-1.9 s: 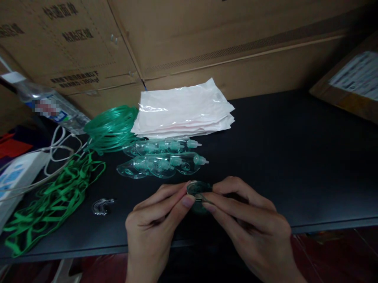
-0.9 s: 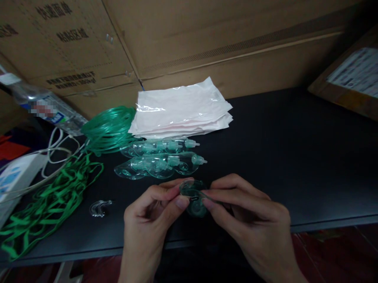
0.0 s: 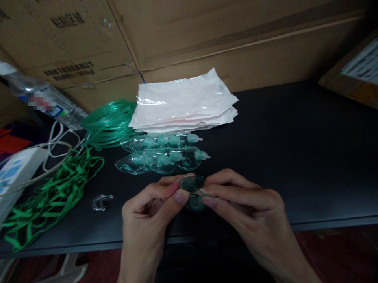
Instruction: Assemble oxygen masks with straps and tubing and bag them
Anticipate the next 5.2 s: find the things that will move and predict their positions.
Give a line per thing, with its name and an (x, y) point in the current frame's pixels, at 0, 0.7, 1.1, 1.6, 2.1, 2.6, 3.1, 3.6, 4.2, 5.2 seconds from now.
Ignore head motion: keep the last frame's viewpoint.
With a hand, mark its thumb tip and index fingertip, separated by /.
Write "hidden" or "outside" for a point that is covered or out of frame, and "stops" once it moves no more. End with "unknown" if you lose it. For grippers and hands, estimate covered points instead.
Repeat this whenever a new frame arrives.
clear green oxygen mask: (193, 193) (196, 197) (198, 199) (195, 197) (199, 196) (201, 211) (224, 256) (211, 246) (216, 217) (214, 211)
left hand: (190, 189)/(179, 197) (196, 189)/(183, 198) (193, 194)/(186, 202) (189, 186)/(185, 181) (195, 198)/(192, 190) (210, 235)/(198, 188) (219, 261)/(217, 252) (206, 230)/(200, 231) (205, 206)/(212, 212) (207, 213)/(223, 213)
right hand: (201, 198)/(194, 190) (202, 200)/(190, 192) (203, 203)/(191, 196) (201, 204)/(197, 201) (198, 216)/(194, 207) (211, 223)/(204, 236) (225, 240)/(222, 249) (217, 215)/(203, 214) (204, 219)/(184, 206) (206, 217)/(204, 205)

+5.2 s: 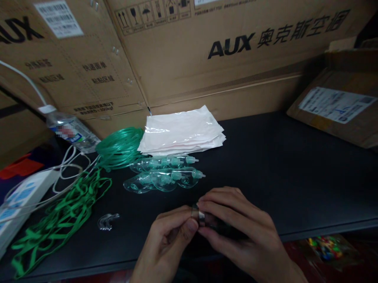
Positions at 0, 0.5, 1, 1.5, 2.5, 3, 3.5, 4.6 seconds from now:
clear green oxygen mask: (208, 219) (211, 223) (206, 205) (210, 200) (224, 186) (231, 179) (258, 193) (257, 194)
green elastic strap: hidden hidden hidden hidden (24, 200) hidden (228, 217) (219, 218)
left hand: (202, 218)/(215, 221) (203, 214)/(215, 228) (192, 208)/(204, 205) (194, 211)/(207, 202) (12, 184)/(8, 189) unknown
right hand: (202, 225)/(199, 212) (203, 228)/(196, 217) (205, 219)/(208, 196) (216, 204)/(208, 195) (234, 194)/(223, 172) (241, 185)/(231, 165) (261, 195)/(252, 173) (260, 205)/(269, 196)

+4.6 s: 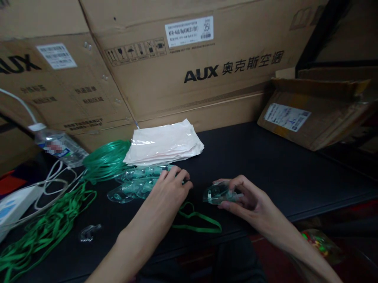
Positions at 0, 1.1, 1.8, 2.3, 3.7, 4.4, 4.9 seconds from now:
clear green oxygen mask: (220, 194) (205, 171) (205, 176) (207, 181) (198, 167) (192, 171) (194, 168)
green elastic strap: (195, 220) (194, 202) (194, 203) (195, 206) (196, 212) (196, 209) (197, 208)
left hand: (180, 189)/(190, 188) (196, 173)/(200, 171) (196, 174)/(200, 178) (194, 177)/(200, 180) (192, 175)/(201, 164) (191, 177)/(195, 169) (191, 176)/(197, 168)
right hand: (220, 202)/(229, 195) (206, 176)/(208, 180) (204, 180)/(207, 184) (203, 183)/(204, 181) (205, 170)/(197, 169) (212, 168)/(206, 170) (213, 172)/(210, 166)

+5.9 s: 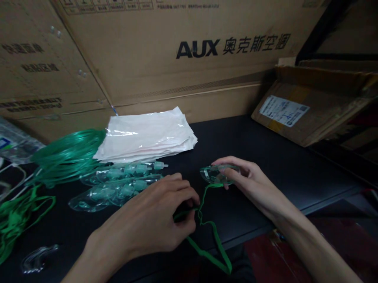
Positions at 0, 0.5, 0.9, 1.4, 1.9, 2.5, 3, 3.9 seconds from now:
clear green oxygen mask: (217, 175) (214, 174) (207, 178) (202, 182) (199, 179) (197, 180) (198, 173) (200, 174)
green elastic strap: (207, 230) (191, 210) (187, 205) (192, 212) (192, 221) (193, 218) (195, 212) (185, 186)
left hand: (190, 211)/(200, 211) (188, 178)/(193, 177) (178, 166)/(186, 161) (188, 174)/(196, 172) (186, 181)/(191, 188) (186, 182)/(189, 191) (187, 180)/(191, 188) (195, 178)/(199, 177)
right hand: (216, 168)/(210, 167) (216, 167)/(208, 166) (211, 172)/(202, 167) (206, 177)/(195, 171) (204, 178)/(195, 165) (202, 183)/(193, 166) (201, 186)/(194, 165) (202, 190)/(201, 176)

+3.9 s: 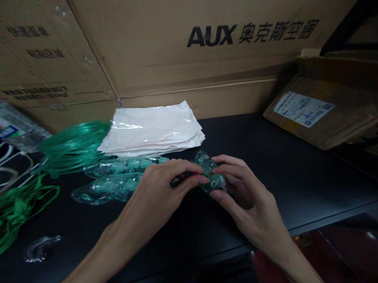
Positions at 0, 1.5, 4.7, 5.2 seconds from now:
clear green oxygen mask: (209, 173) (202, 174) (258, 174) (249, 171)
green elastic strap: (192, 185) (206, 191) (241, 199) (234, 192)
coil of green tubing: hidden hidden (70, 132) (2, 92)
left hand: (203, 177)/(207, 176) (204, 192)/(209, 187) (73, 134)/(73, 137) unknown
right hand: (211, 190)/(211, 175) (222, 181)/(219, 185) (264, 180)/(266, 168) (256, 180)/(248, 166)

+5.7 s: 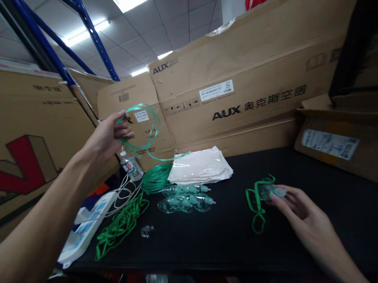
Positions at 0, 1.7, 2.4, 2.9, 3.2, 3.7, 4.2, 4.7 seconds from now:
clear green oxygen mask: (269, 193) (313, 276) (333, 266) (320, 259) (295, 250) (284, 246) (282, 253) (278, 256)
green elastic strap: (258, 204) outside outside outside (303, 274) (294, 272) outside outside
coil of green tubing: (141, 130) (250, 222) (247, 220) (232, 223) (229, 221) (229, 222) stops
left hand: (130, 111)/(132, 118) (254, 263)/(263, 244) (273, 260)/(282, 251) (253, 259)/(256, 248) (248, 253)/(252, 247) (248, 255)/(253, 250) (246, 252)/(249, 250) (245, 255)/(250, 250)
right hand: (272, 196)/(273, 188) outside/(312, 264) (340, 267)/(328, 246) (322, 244)/(314, 238) (277, 251)/(267, 236) (269, 250)/(258, 237) (265, 255)/(254, 243) (258, 251)/(263, 250)

